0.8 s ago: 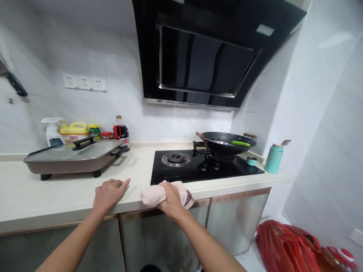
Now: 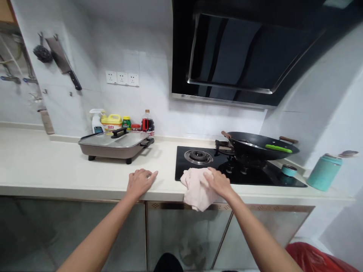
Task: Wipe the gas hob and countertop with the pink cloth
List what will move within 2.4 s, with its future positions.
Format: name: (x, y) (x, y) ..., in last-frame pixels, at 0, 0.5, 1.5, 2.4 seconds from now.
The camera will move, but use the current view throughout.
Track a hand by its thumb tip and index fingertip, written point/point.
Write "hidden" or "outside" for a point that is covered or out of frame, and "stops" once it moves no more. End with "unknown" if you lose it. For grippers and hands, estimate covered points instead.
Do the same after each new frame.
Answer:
pink cloth: (199, 188) (185, 175) (186, 192) (234, 195)
right hand: (207, 174)/(210, 168) (178, 170)/(182, 163) (186, 205)/(184, 188) (232, 188)/(233, 186)

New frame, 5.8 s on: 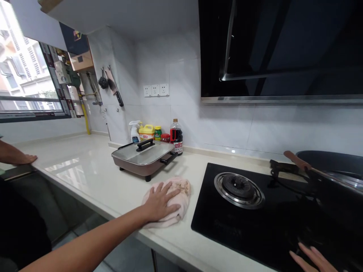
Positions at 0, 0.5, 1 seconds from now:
pink cloth: (170, 201) (195, 169) (193, 199)
left hand: (179, 207)/(179, 191) (206, 168)/(203, 165) (209, 202)/(203, 189)

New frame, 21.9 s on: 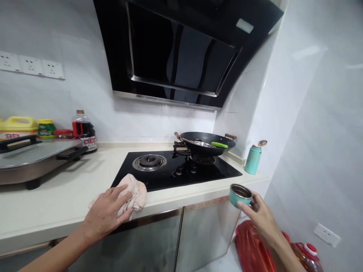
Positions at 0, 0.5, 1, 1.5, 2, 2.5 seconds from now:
pink cloth: (130, 193) (132, 195) (132, 195) (139, 195) (144, 197) (172, 192)
small teal thermos cup: (240, 196) (247, 182) (251, 174) (245, 172) stops
left hand: (129, 206)/(132, 196) (128, 208)/(133, 197) (128, 209)/(135, 194) (145, 208)/(146, 188) (114, 202)/(117, 186) (86, 200)/(86, 201)

